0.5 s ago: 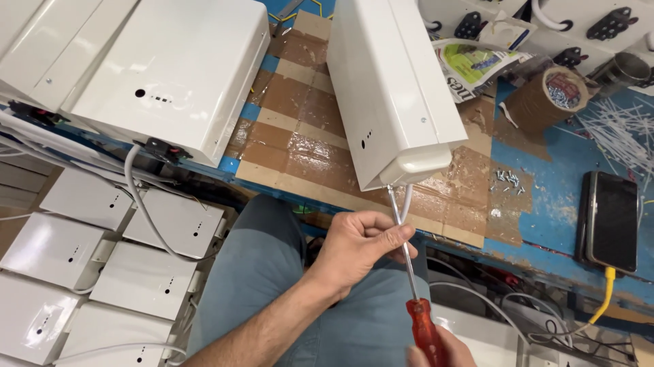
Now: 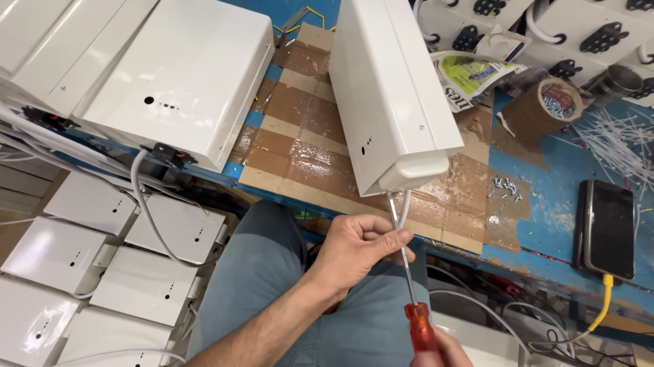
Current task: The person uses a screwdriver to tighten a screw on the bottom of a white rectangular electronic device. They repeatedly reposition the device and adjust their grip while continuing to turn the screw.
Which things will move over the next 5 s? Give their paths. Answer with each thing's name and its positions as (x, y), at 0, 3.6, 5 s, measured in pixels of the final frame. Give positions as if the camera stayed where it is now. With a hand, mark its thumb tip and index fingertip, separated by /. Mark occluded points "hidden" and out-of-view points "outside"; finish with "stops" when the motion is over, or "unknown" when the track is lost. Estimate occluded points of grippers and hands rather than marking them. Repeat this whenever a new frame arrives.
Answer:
red-handled screwdriver: (414, 300) (436, 286) hidden
white rectangular electronic device: (392, 96) (384, 107) (381, 110)
left hand: (404, 234)/(406, 242) (382, 26)/outside (380, 31)/(352, 3)
right hand: (423, 345)/(417, 322) (446, 315)/(433, 305) unknown

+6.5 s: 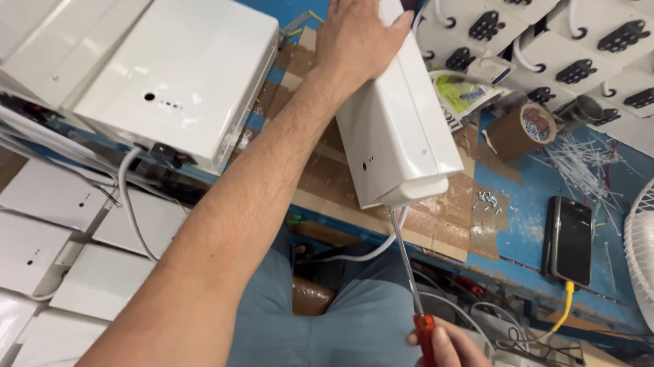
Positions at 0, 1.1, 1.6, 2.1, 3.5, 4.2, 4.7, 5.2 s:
red-handled screwdriver: (418, 303) (398, 303) (423, 300) (390, 301) (392, 295) (393, 293) (397, 291) (376, 293)
white rectangular electronic device: (396, 112) (346, 107) (350, 108) (339, 102) (352, 93) stops
left hand: (405, 24)/outside (373, 234)/(379, 200) (377, 234)/(381, 200) (360, 225)/(375, 194) (370, 218)/(376, 216) (383, 236)/(388, 245) (376, 234)/(394, 246) (367, 225)/(391, 241)

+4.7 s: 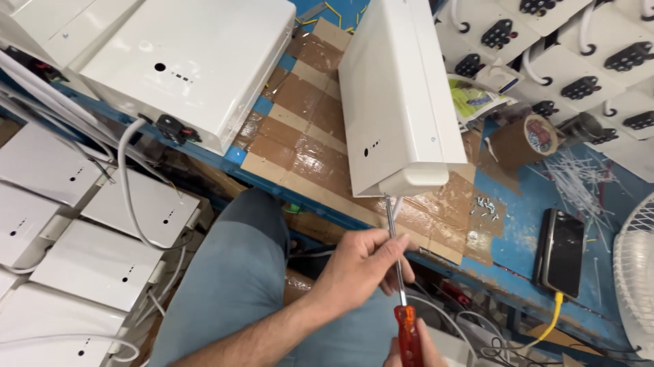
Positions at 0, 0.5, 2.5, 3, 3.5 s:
red-handled screwdriver: (403, 299) (395, 296) (410, 304) (411, 307) (406, 311)
left hand: (402, 240)/(415, 253) (394, 230)/(413, 248) (390, 202)/(424, 226) (389, 217)/(397, 211) (389, 227)/(396, 210)

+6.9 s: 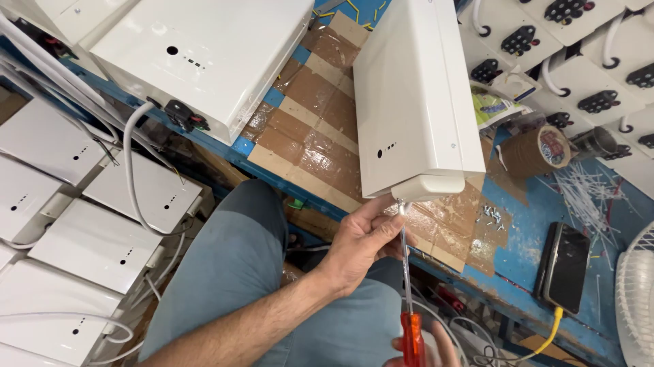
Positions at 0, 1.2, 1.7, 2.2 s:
white rectangular electronic device: (417, 102) (431, 108) (437, 105) (432, 97)
left hand: (396, 219)/(406, 194) (410, 227)/(416, 204) (410, 226)/(416, 198) (411, 222)/(413, 188)
right hand: (397, 348)/(410, 332) (393, 355)/(421, 327) (396, 354)/(433, 328) unknown

